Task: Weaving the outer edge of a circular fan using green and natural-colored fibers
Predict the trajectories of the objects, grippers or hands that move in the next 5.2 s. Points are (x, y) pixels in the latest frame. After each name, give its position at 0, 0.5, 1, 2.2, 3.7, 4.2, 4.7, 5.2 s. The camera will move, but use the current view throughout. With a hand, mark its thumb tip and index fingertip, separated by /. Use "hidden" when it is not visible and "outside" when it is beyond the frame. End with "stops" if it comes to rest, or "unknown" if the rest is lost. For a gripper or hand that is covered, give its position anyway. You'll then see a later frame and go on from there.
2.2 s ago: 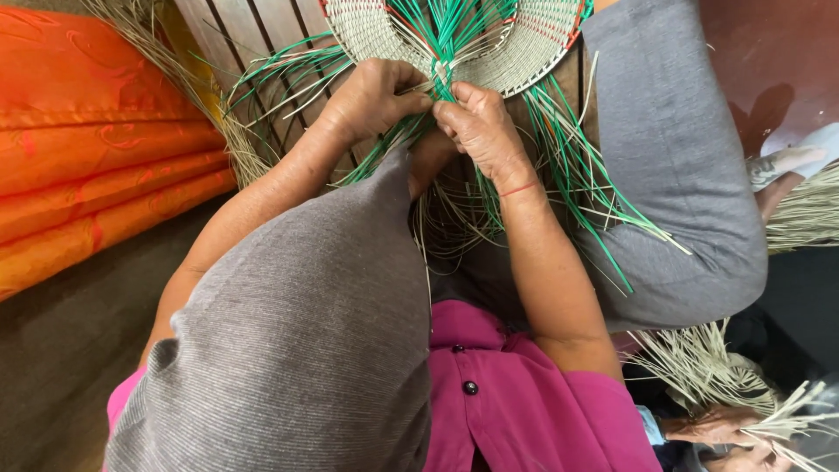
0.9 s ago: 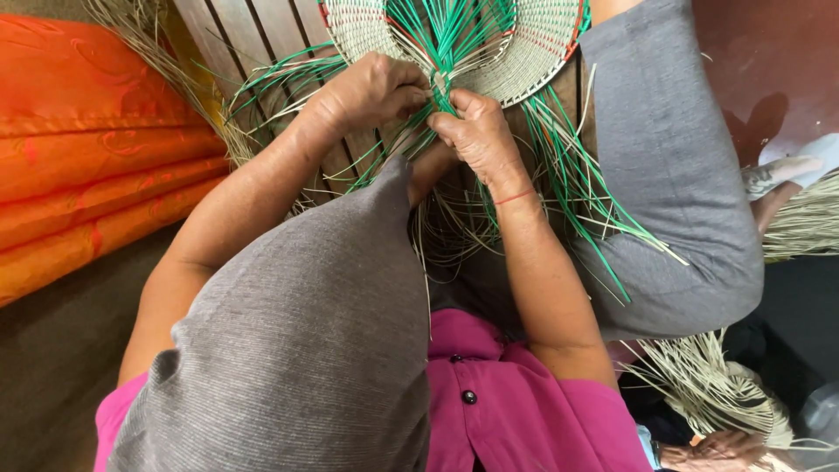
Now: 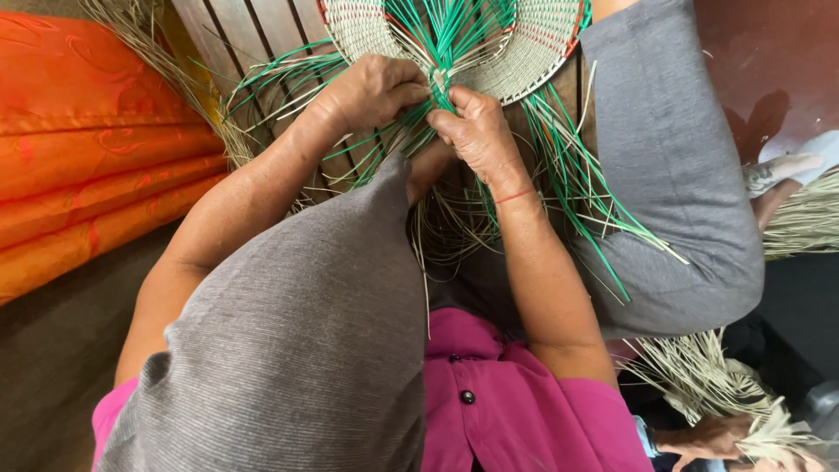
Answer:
left hand: (419, 95)/(416, 95) (414, 134)/(419, 138) (428, 144)/(421, 158) (413, 113)/(424, 99) (420, 124)/(423, 100) (418, 120)/(418, 108) (413, 107)/(410, 97) (420, 99)/(424, 109)
right hand: (435, 118)/(436, 121) (433, 118)/(424, 111) (428, 118)/(424, 107) (429, 127)/(424, 84) (429, 111)/(432, 108) (428, 134)/(431, 121) (431, 132)/(424, 134) (434, 136)/(431, 144)

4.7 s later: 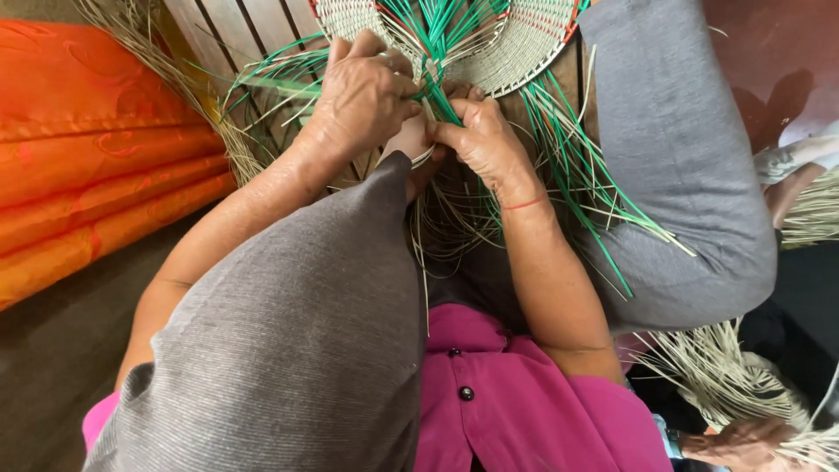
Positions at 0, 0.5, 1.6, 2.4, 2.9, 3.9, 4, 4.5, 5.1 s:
left hand: (414, 105)/(411, 95) (421, 97)/(425, 107) (420, 107)/(424, 106) (420, 107)/(423, 104) (416, 105)/(430, 101) (423, 114)/(433, 115) (429, 110)/(435, 115) (419, 96)/(417, 111) (429, 87)/(419, 105)
right hand: (431, 130)/(425, 132) (435, 134)/(432, 143) (449, 119)/(440, 105) (435, 119)/(437, 114) (438, 113)/(439, 112) (417, 85)/(417, 107) (409, 80)/(410, 102) (440, 104)/(433, 68) (435, 119)/(436, 122)

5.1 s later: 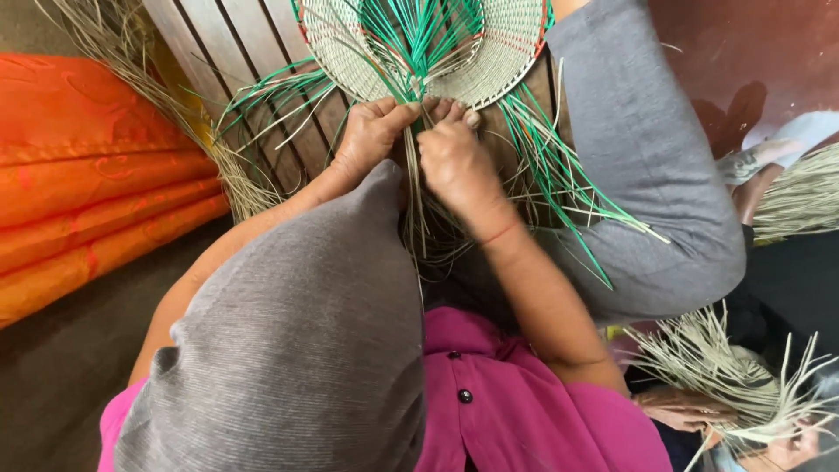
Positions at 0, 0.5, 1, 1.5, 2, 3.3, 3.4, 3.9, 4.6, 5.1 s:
left hand: (418, 107)/(409, 123) (407, 108)/(406, 119) (414, 105)/(405, 121) (417, 99)/(410, 127) (422, 120)/(406, 137) (417, 114)/(423, 117) (415, 115)/(423, 114) (419, 115)/(411, 127) (411, 128)/(412, 132) (413, 134)/(398, 145)
right hand: (425, 135)/(426, 138) (427, 114)/(421, 115) (436, 129)/(437, 131) (413, 171)/(413, 170) (428, 120)/(431, 121) (486, 118)/(464, 105) (459, 106)/(456, 97) (432, 99)/(434, 109) (431, 138)/(424, 132) (417, 122)/(419, 126)

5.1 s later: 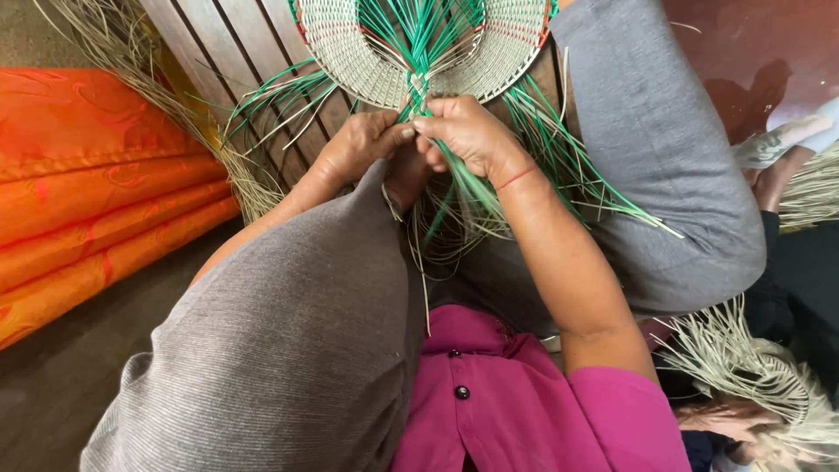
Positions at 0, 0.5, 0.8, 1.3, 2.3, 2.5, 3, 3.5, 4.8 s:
left hand: (411, 131)/(397, 143) (399, 154)/(390, 166) (377, 157)/(363, 162) (392, 114)/(386, 110) (396, 118)/(401, 117) (398, 122)/(397, 134) (406, 152)/(405, 159) (393, 111)/(373, 118) (404, 117)/(408, 127)
right hand: (415, 119)/(417, 123) (422, 129)/(423, 136) (413, 121)/(421, 129) (413, 128)/(421, 140) (417, 131)/(415, 135) (417, 130)/(413, 133) (407, 128)/(411, 125) (405, 134)/(405, 120) (424, 150)/(424, 159)

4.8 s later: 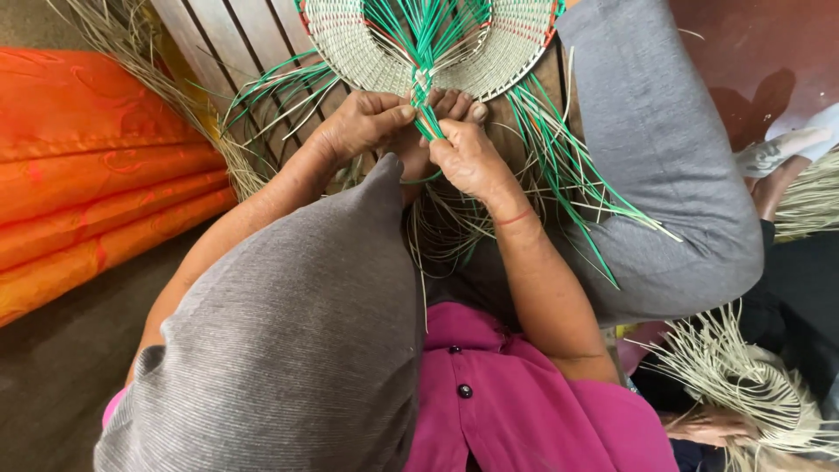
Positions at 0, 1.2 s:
right hand: (429, 146)/(428, 155) (433, 137)/(429, 123)

